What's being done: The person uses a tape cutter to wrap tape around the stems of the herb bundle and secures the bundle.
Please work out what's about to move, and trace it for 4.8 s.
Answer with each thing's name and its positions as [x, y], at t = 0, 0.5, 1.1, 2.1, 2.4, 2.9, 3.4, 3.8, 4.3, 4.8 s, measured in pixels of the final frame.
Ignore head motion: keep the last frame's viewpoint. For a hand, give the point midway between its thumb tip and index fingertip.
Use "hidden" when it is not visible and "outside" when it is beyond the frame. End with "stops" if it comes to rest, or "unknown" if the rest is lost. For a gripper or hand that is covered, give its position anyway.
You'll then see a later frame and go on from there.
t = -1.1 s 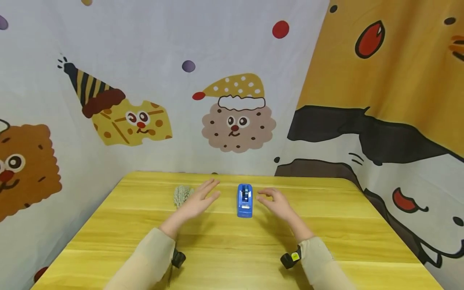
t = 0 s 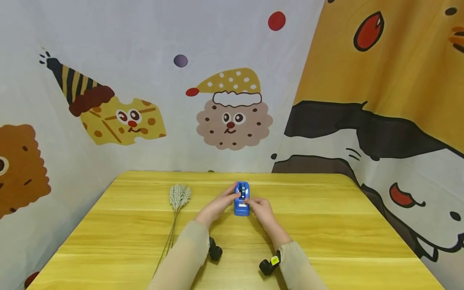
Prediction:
right hand: [247, 202] [246, 203] [244, 204] [243, 202] [244, 201] [244, 202] [243, 204] [244, 208] [244, 212] [244, 217]

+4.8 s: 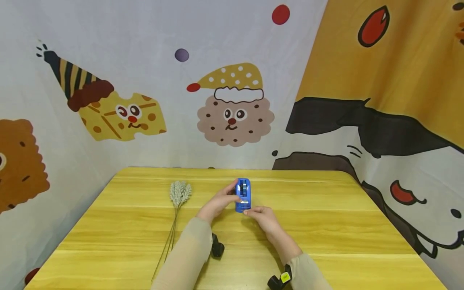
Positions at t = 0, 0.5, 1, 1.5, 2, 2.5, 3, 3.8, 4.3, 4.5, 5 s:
clear tape strip: [244, 207] [245, 210] [245, 212] [245, 214] [246, 216] [246, 218] stops
right hand: [245, 215] [246, 218] [245, 222] [247, 226] [246, 229] [247, 234] [247, 235] stops

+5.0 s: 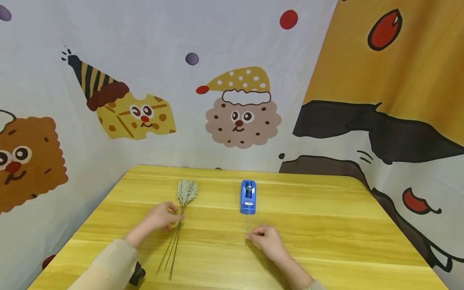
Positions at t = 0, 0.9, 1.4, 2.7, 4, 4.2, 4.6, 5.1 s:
dried herb bundle: [183, 211] [182, 210] [177, 208] [214, 232] [258, 227] [257, 223] stops
clear tape strip: [249, 222] [249, 222] [249, 221] [248, 217] [250, 213] [250, 212] [249, 218] [249, 220]
left hand: [181, 217] [178, 224] [177, 217] [190, 234] [240, 232] [242, 228] stops
right hand: [248, 238] [249, 238] [249, 238] [254, 233] [251, 220] [251, 219] [253, 227] [250, 232]

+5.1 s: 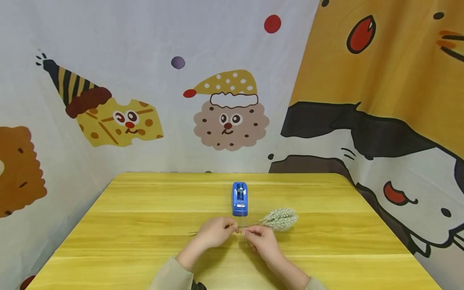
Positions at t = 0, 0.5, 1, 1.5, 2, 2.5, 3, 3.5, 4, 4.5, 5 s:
right hand: [243, 233] [243, 233] [245, 227] [246, 224] [243, 228] [243, 226] [240, 242] [254, 212] [252, 226] [251, 229] [251, 230]

